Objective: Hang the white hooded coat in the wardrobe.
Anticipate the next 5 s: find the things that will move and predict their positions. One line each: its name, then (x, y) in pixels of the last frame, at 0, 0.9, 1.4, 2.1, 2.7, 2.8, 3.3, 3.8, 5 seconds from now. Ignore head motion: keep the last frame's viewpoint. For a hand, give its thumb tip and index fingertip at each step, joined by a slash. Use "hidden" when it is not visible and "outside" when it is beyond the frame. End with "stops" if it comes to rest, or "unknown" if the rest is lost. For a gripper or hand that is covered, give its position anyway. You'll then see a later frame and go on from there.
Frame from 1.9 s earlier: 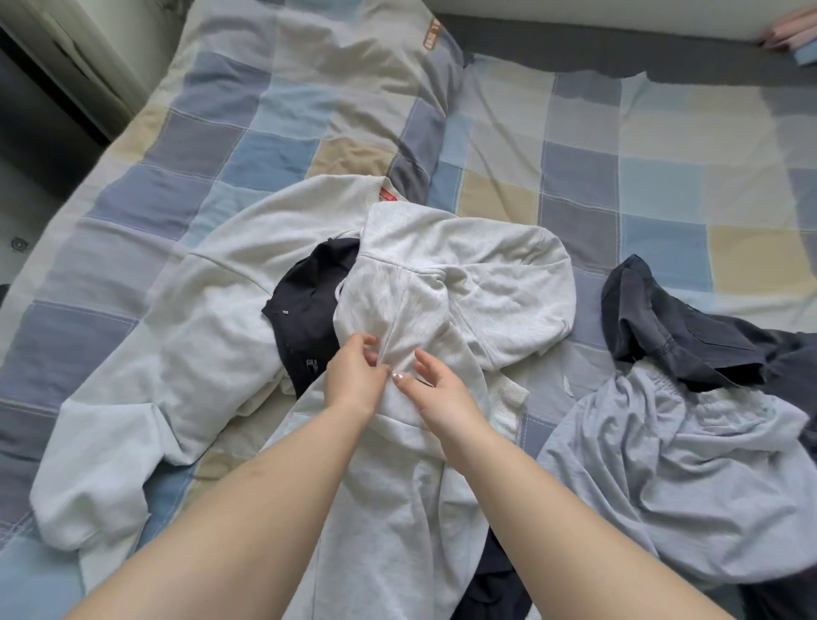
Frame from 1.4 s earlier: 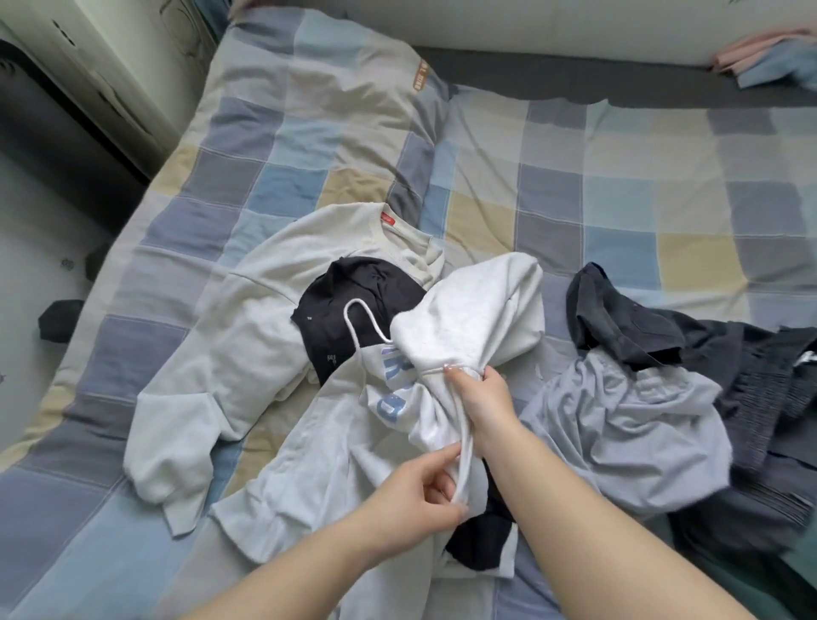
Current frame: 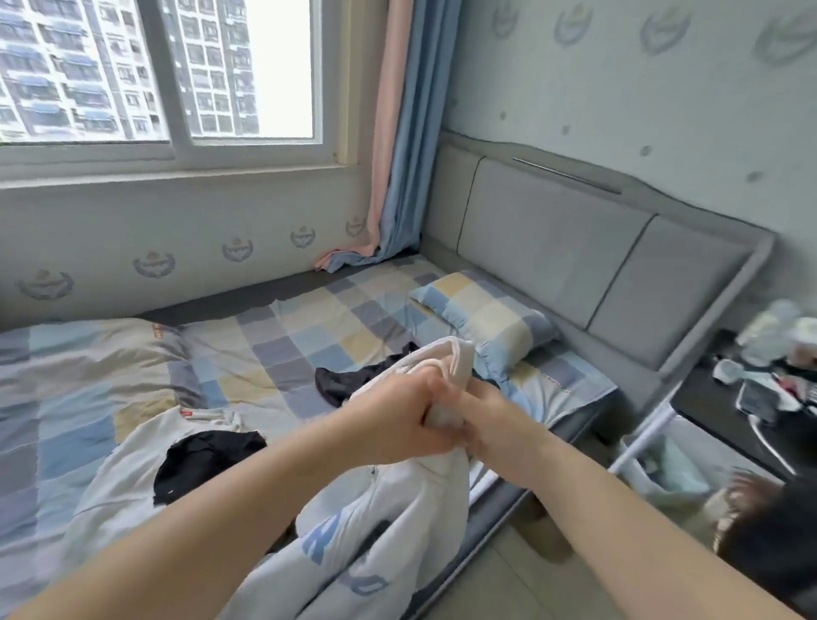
white hooded coat with blue letters: (389, 518) outside outside hidden hidden hidden hidden hidden hidden
left hand: (464, 427)/(457, 409) outside outside unknown
right hand: (425, 374)/(403, 379) outside unknown

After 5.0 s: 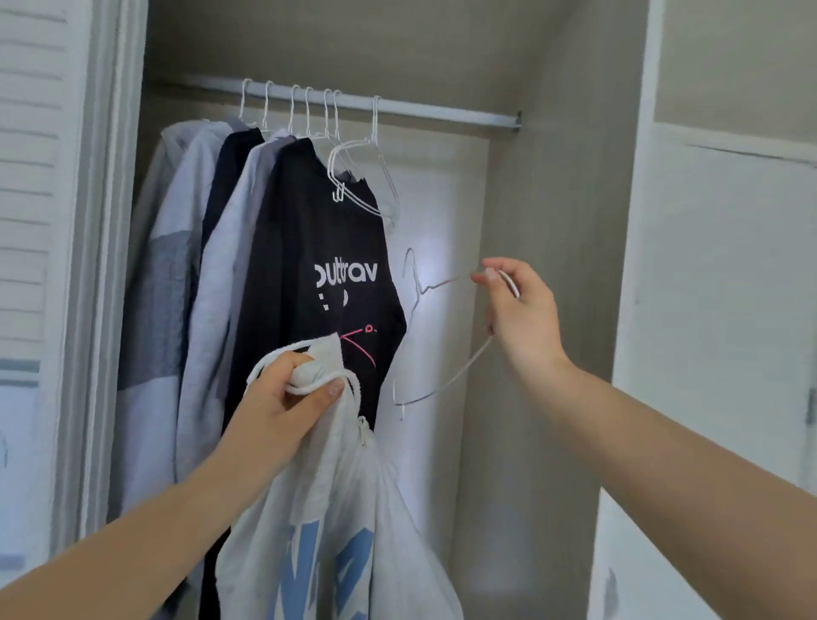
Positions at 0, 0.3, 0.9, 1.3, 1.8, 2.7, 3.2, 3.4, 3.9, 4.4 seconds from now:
white hooded coat with blue letters: (332, 511) outside outside outside outside outside outside outside outside outside
white wire hanger: (440, 326) (435, 372) (435, 364) (433, 378) (376, 457) (383, 507) (303, 574) (297, 600) outside (388, 586)
left hand: (336, 379)/(331, 379) (310, 470)/(297, 477) (262, 477)/(262, 464) (228, 539)/(240, 499) (292, 503)/(268, 489) (278, 442)/(307, 412) (206, 513)/(214, 568) (201, 584)/outside outside (348, 565)/(364, 589)
right hand: (490, 271)/(482, 263) (612, 308)/(584, 306) (661, 315)/(639, 307) (647, 309)/(633, 309) (602, 444)/(516, 428) outside outside (597, 619)/(610, 593) (533, 511)/(543, 493) outside

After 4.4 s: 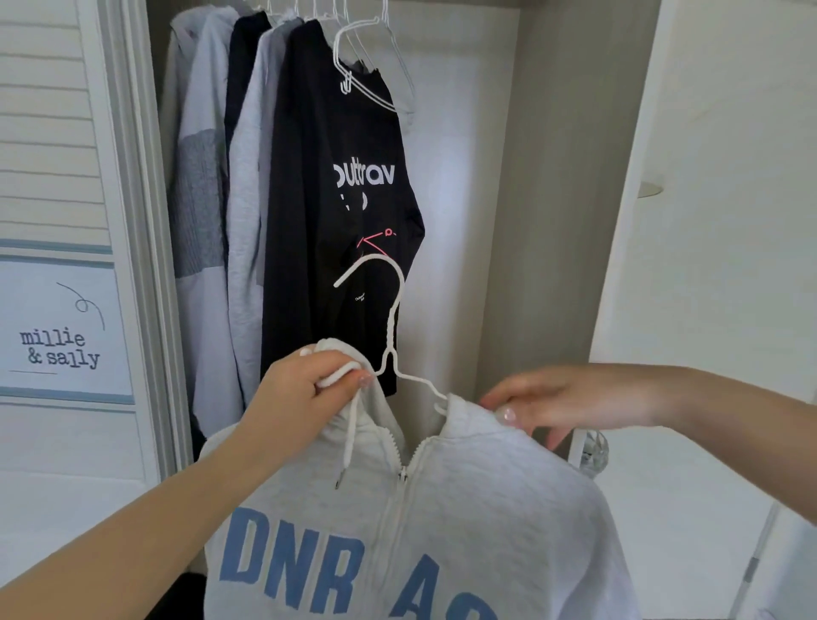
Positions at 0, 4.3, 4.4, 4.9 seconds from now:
white hooded coat with blue letters: (408, 524) (380, 165) stops
white wire hanger: (393, 384) (386, 50) (386, 50) hidden
left hand: (364, 376)/(375, 385) (354, 181)/(355, 169) (327, 212)/(328, 200) (116, 526)/(74, 510)
right hand: (486, 413)/(468, 418) (338, 139)/(350, 113) (317, 171)/(328, 144) (147, 454)/(99, 422)

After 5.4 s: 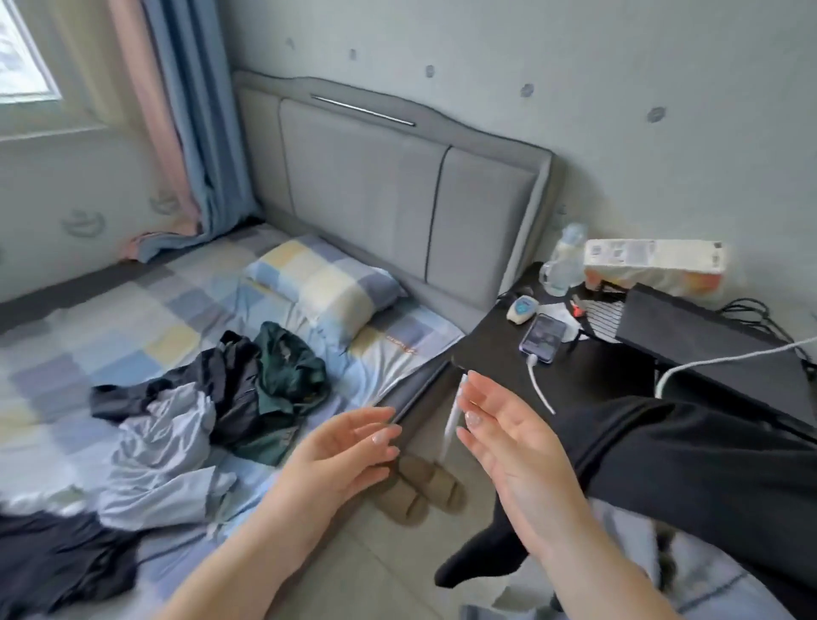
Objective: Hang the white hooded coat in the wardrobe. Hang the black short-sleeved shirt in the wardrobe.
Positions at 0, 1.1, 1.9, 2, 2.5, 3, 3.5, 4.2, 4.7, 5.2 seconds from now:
black short-sleeved shirt: (64, 562) (64, 562) (64, 562) (64, 562) outside outside outside hidden hidden hidden
left hand: (388, 446)/(398, 420) outside outside outside outside outside outside unknown
right hand: (467, 420)/(463, 379) (42, 434)/(16, 419) outside outside outside outside outside unknown

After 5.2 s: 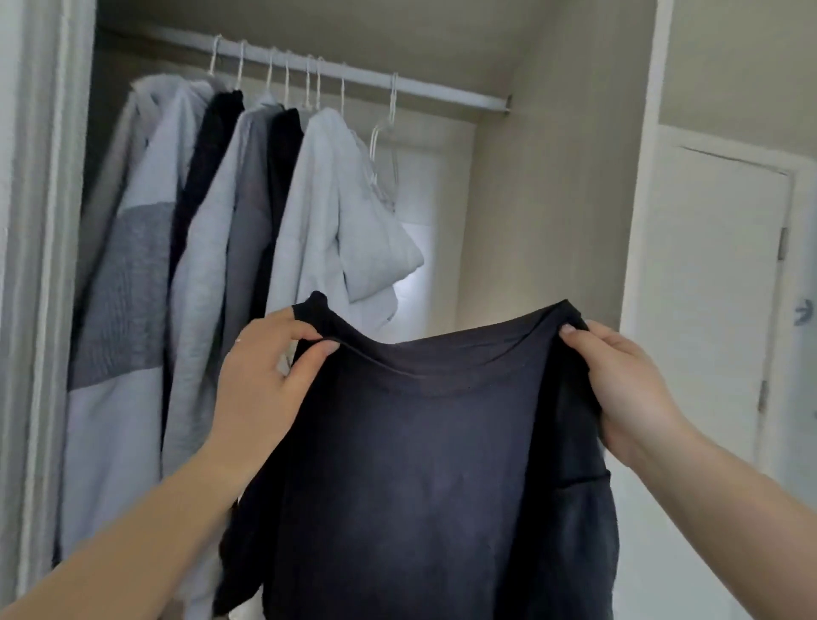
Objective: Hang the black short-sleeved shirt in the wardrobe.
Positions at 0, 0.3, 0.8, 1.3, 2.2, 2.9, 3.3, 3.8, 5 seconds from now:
black short-sleeved shirt: (428, 473) (384, 357) (299, 293) (278, 262) (320, 257) (344, 288) (343, 349) (350, 527) outside
white wire hanger: (386, 160) (386, 160) (386, 160) (332, 139) (383, 150) (436, 153) (426, 238) (440, 397) (570, 580)
left hand: (336, 342)/(331, 337) (296, 234)/(304, 243) (299, 178)/(304, 187) (283, 165)/(286, 176) (327, 184)/(328, 191) (353, 207)/(356, 218) (361, 278)/(363, 284) (351, 400)/(351, 410) (389, 454)/(387, 455)
right hand: (558, 328)/(535, 329) (454, 247)/(446, 253) (350, 127)/(349, 147) (329, 113)/(318, 135) (391, 149)/(381, 154) (433, 159)/(440, 137) (442, 265)/(431, 251) (572, 404)/(546, 417) outside/(567, 591)

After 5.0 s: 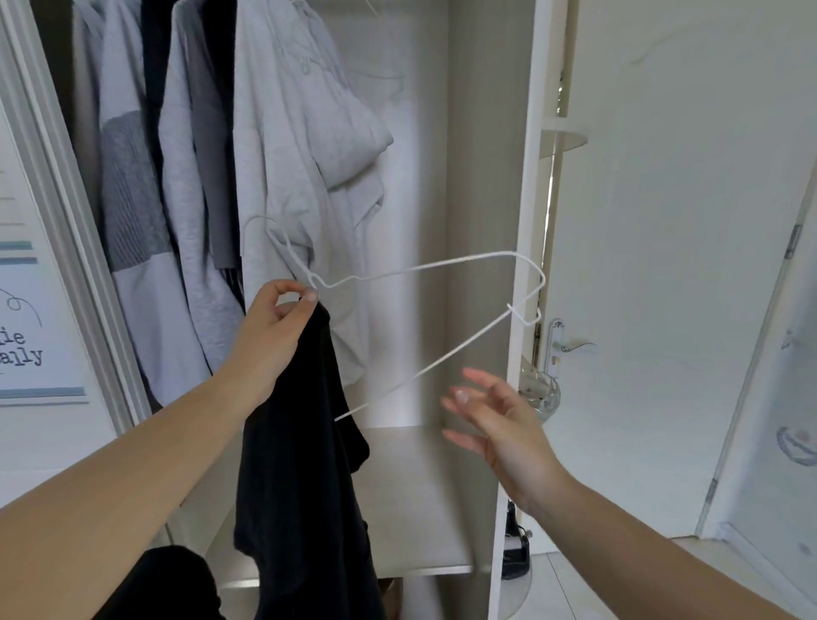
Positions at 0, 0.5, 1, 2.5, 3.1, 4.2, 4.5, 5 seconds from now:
black short-sleeved shirt: (304, 473) (359, 486) (354, 510) (426, 560) (414, 556) (406, 294) (357, 222) (313, 152)
white wire hanger: (377, 326) (418, 315) (411, 341) (414, 406) (410, 396) (375, 127) (328, 35) outside
left hand: (315, 289)/(315, 291) (351, 288)/(369, 292) (342, 296)/(351, 323) (345, 422)/(339, 419) (336, 397)/(342, 397) (359, 197)/(368, 163) (340, 114)/(321, 56) (279, 33)/outside
right hand: (453, 398)/(456, 375) (344, 446)/(349, 409) (369, 548)/(376, 537) (495, 451)/(501, 445) (508, 467)/(488, 437) (363, 205)/(338, 182) (317, 108)/(305, 100) (279, 37)/(290, 47)

